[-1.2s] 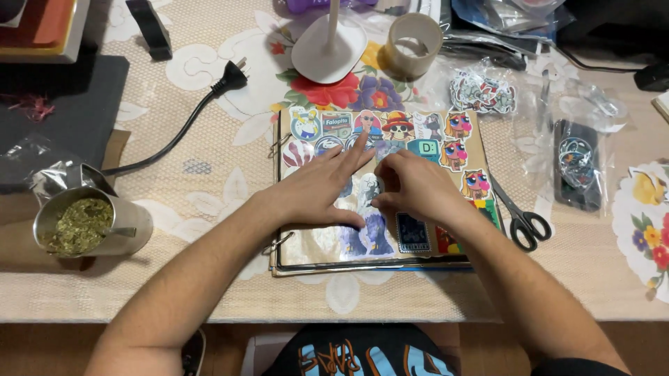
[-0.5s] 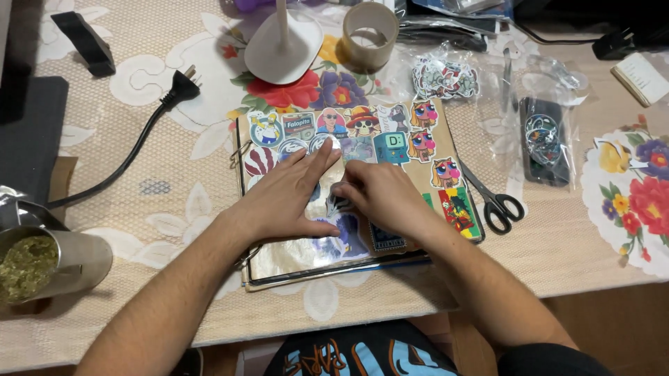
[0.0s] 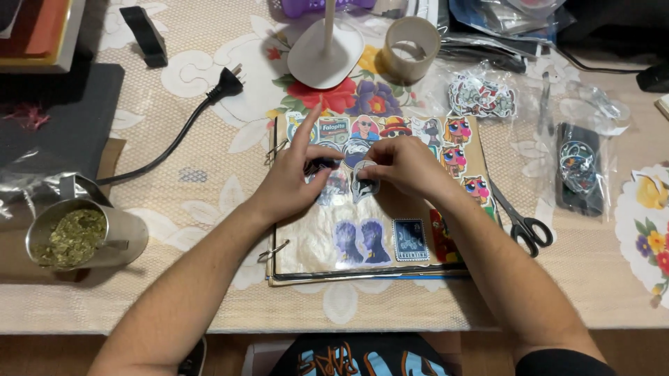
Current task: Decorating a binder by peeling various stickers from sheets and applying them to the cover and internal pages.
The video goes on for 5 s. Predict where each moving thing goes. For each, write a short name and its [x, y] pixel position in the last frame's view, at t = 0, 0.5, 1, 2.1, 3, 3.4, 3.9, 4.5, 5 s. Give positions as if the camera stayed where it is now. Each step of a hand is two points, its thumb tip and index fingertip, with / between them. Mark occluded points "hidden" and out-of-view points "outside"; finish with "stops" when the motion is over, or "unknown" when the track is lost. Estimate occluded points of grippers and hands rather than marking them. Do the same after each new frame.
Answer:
purple head-profile sticker: [374, 241] [374, 241] [374, 241] [374, 242] [378, 249] [386, 200] [310, 230] [303, 237] [301, 233]
left hand: [325, 175]/[318, 106] [333, 184]/[335, 118] [337, 186]/[358, 139] [361, 239]/[364, 148] [353, 248]/[362, 154] [349, 236]/[347, 136] [301, 271]/[276, 152] [301, 280]/[271, 178] [310, 253]/[293, 159]
right hand: [362, 175]/[368, 170] [359, 175]/[363, 172] [355, 177]/[365, 167] [374, 252]/[383, 224] [375, 242]/[384, 243] [390, 189]/[391, 188] [308, 221]/[317, 214] [298, 231]/[316, 211] [345, 248]/[353, 213]

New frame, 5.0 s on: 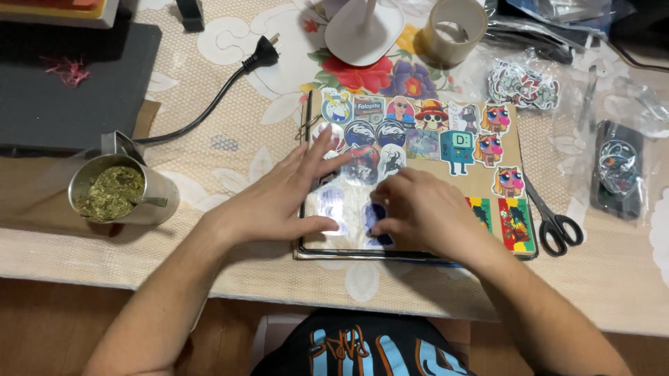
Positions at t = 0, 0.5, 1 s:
purple head-profile sticker: [377, 223] [373, 226] [363, 210]
left hand: [339, 229]/[332, 131] [349, 231]/[365, 131] [344, 223]/[352, 114]
right hand: [370, 228]/[380, 194] [374, 219]/[382, 211] [367, 205]/[379, 207]

